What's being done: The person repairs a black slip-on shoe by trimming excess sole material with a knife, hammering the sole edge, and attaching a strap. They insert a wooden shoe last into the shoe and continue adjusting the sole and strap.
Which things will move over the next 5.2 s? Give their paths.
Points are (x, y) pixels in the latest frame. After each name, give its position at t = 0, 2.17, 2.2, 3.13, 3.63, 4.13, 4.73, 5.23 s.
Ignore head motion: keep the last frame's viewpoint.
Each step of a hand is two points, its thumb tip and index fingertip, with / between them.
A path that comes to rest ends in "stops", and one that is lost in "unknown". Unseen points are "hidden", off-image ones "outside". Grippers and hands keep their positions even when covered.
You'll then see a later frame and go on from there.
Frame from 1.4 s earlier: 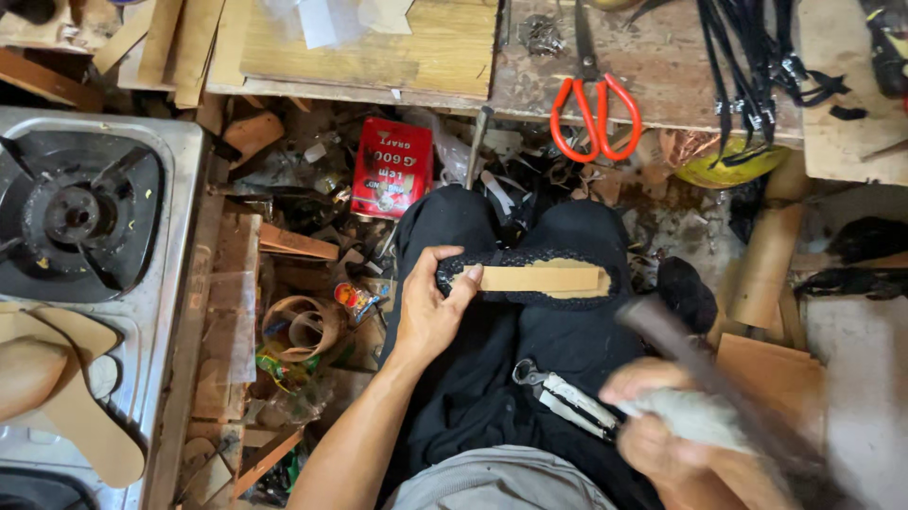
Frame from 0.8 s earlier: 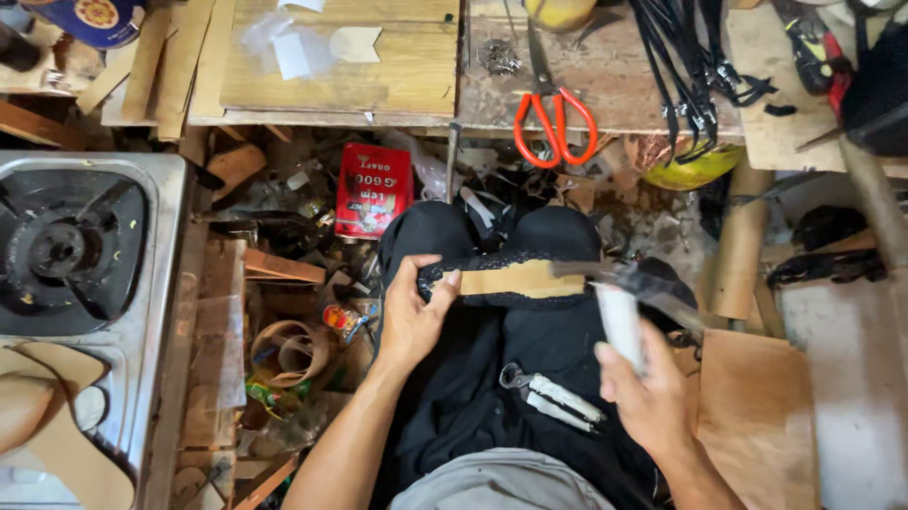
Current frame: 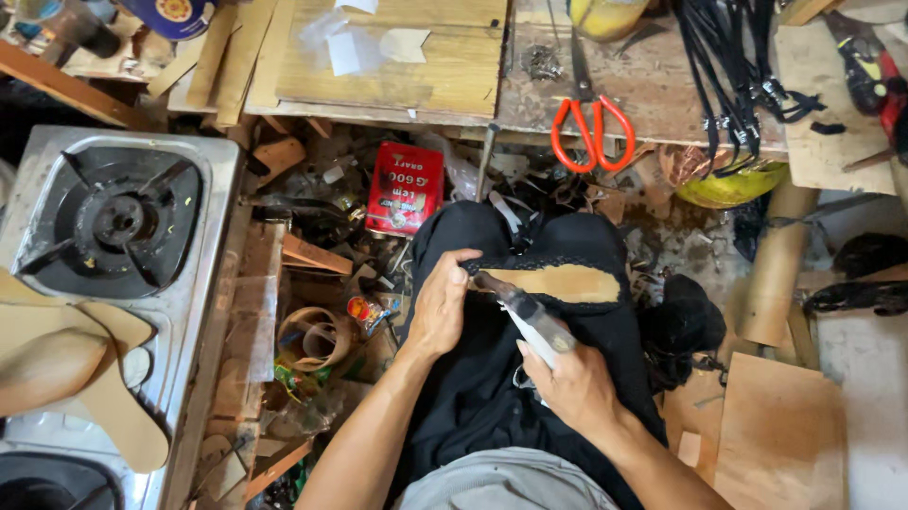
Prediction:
black mesh shoe on a last with tan sole: (546, 283) (537, 284) (538, 286) (876, 38) outside outside outside outside
hammer with white-wrapped handle: (536, 331) (670, 118) stops
left hand: (457, 267)/(474, 256) (480, 280)/(468, 258) (478, 282)/(466, 259) (518, 233)/(514, 223) (506, 212)/(501, 211) (544, 279)/(542, 266) (562, 327)/(565, 302) (532, 323)/(538, 288)
right hand: (521, 350)/(528, 334) (672, 171)/(728, 105) (672, 171)/(728, 105) (772, 174)/(794, 147) outside unknown

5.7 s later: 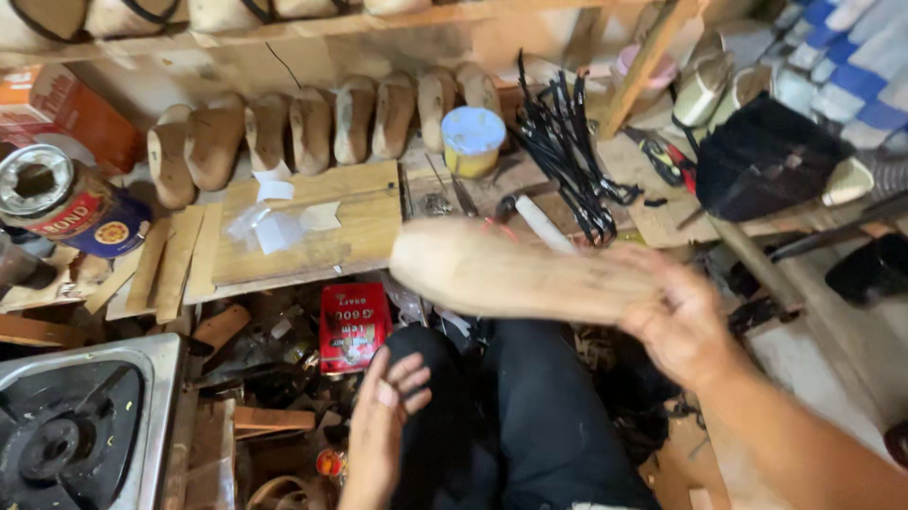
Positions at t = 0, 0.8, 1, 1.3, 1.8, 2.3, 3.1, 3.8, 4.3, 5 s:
wooden shoe last: (522, 275) (481, 380) (482, 377) (481, 378) (480, 376) (483, 376) (492, 384) (495, 376) (490, 378) (496, 370)
black mesh shoe upper: hidden hidden hidden hidden hidden (893, 101) (441, 405) (452, 390) (443, 383) (447, 379)
left hand: (394, 391)/(397, 362) (417, 390)/(401, 377) (420, 387)/(401, 374) (413, 389)/(401, 377) (405, 391)/(399, 381) (405, 388)/(400, 379) (402, 400)/(414, 387) (410, 384)/(414, 390) (399, 380)/(397, 390) (408, 369)/(399, 384)
right hand: (627, 307)/(624, 245) (541, 382)/(535, 350) (538, 378)/(538, 343) (662, 260)/(662, 235) (836, 99)/(824, 91) outside (592, 372)/(589, 342) (559, 383)/(561, 347) (551, 379)/(564, 357) (552, 378)/(564, 346)

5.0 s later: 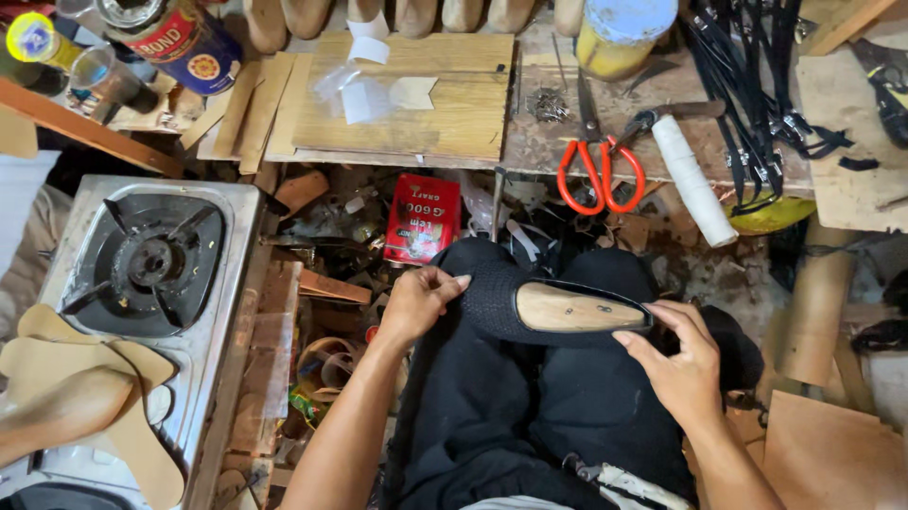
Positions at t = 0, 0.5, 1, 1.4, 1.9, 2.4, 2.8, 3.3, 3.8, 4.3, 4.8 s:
wooden shoe last: (559, 307) (566, 314) (566, 314) (560, 316) (536, 306) stops
small clear plastic strip: hidden hidden hidden hidden hidden hidden (328, 90) (292, 55) (293, 39) (306, 73) (312, 84)
left hand: (466, 280)/(453, 292) (448, 258)/(439, 261) (462, 292)/(455, 296) (448, 289)/(445, 297) (383, 189)/(372, 181) (354, 127)/(349, 131) (340, 105)/(333, 109) (286, 59)/(288, 62) (287, 57)/outside (295, 60)/(281, 32) (303, 76)/(296, 82)
right hand: (622, 336)/(649, 307) (633, 366)/(677, 329) (644, 344)/(672, 313) (638, 338)/(652, 315) (666, 345)/(677, 319) (662, 364)/(670, 342) (646, 370)/(652, 346) (643, 365)/(649, 344) (643, 365)/(650, 341) (633, 359)/(640, 336) (633, 363)/(641, 340)

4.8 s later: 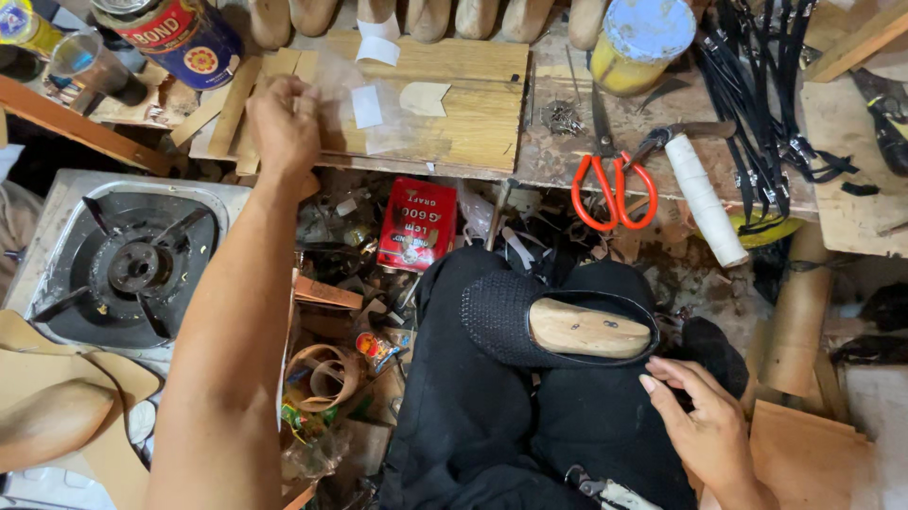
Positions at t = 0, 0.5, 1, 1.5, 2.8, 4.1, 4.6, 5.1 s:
black mesh shoe upper: (512, 317) (512, 317) (512, 317) (512, 317) (588, 361) (577, 360) (517, 335) (500, 325)
small clear plastic strip: (326, 88) (310, 36) (364, 105) (566, 362) (717, 373) (679, 367) hidden hidden
left hand: (318, 79)/(309, 85) (301, 63)/(291, 56) (359, 99)/(344, 64) (553, 366)/(544, 360) (551, 370)/(554, 363) (533, 357)/(537, 358) (472, 325)/(471, 337) (457, 311)/(456, 322)
right hand: (647, 383)/(655, 359) (640, 382)/(648, 361) (651, 381)/(653, 365) (581, 381)/(587, 355) (738, 382)/(742, 383) (693, 364)/(701, 361) (662, 349)/(669, 344) (650, 370)/(655, 340)

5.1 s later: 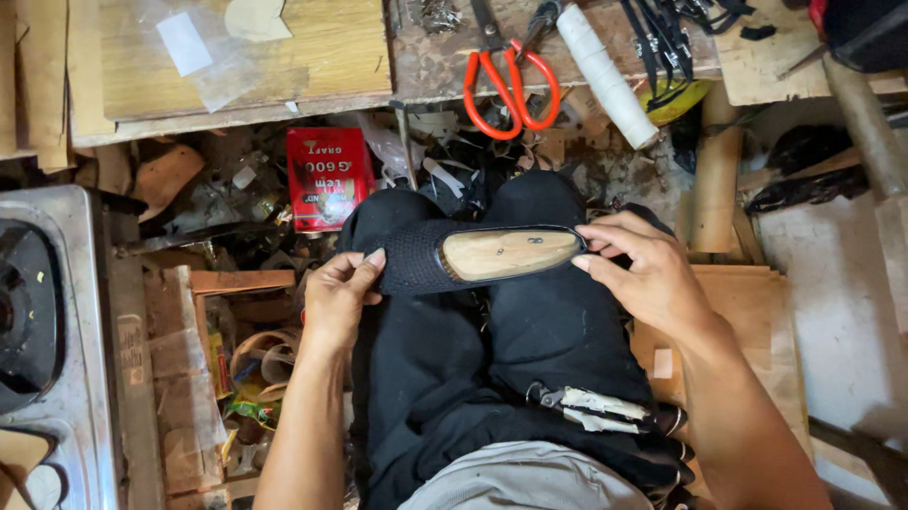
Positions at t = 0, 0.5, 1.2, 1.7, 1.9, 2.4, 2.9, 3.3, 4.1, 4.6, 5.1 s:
wooden shoe last: (488, 255) (521, 247) (524, 260) (531, 282) (540, 294) (628, 331) (647, 350) (627, 354) (627, 355) (629, 352) (650, 329)
black mesh shoe upper: (428, 258) (436, 261) (435, 266) (445, 284) (443, 288) (451, 308) (452, 311) (436, 317) (436, 318) (435, 313) (439, 303)
left hand: (378, 255)/(381, 267) (388, 261)/(382, 269) (381, 262)/(376, 275) (390, 288)/(388, 296) (387, 300)/(381, 305) (380, 335)/(371, 337) (385, 336)/(379, 340) (373, 331)/(369, 334) (372, 331)/(372, 329) (377, 335)/(378, 332) (373, 332)/(371, 337)
right hand: (583, 264)/(582, 232) (575, 253)/(585, 234) (587, 258)/(594, 239) (594, 255)/(592, 232) (600, 274)/(606, 247) (650, 320)/(635, 277) (655, 339)/(648, 291) (641, 360)/(639, 314) (640, 355)/(655, 324) (659, 319)/(638, 294) (660, 285)/(655, 270)

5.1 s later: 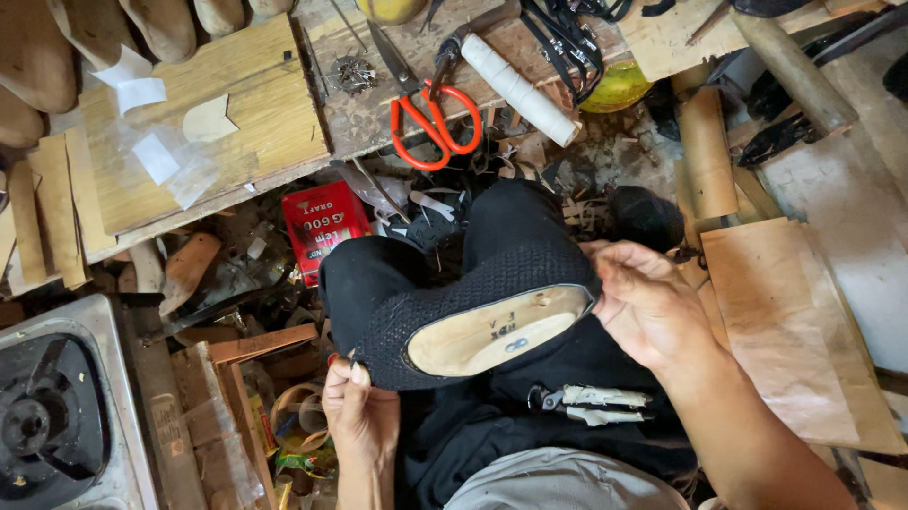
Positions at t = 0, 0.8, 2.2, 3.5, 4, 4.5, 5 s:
pincers with white-wrapped handles: (592, 404) (592, 404) (592, 404) (616, 406) (525, 338) (534, 333) (514, 343)
wooden shoe last: (482, 329) (486, 290) (523, 247) (455, 353) (474, 379) (496, 398) (478, 393)
black mesh shoe upper: (406, 331) (436, 321) (489, 314) (440, 379) (455, 403) (471, 417) (453, 416)
left hand: (358, 370)/(357, 375) (384, 349)/(379, 354) (459, 358)/(438, 325) (421, 305)/(429, 295) (463, 337)/(448, 298) (489, 360)/(471, 316) (467, 351)/(457, 302)
right hand: (608, 270)/(602, 256) (588, 256)/(577, 244) (511, 331)/(503, 301) (592, 426)/(568, 387) (548, 373)/(510, 359) (520, 362)/(548, 362) (505, 361)/(524, 361)

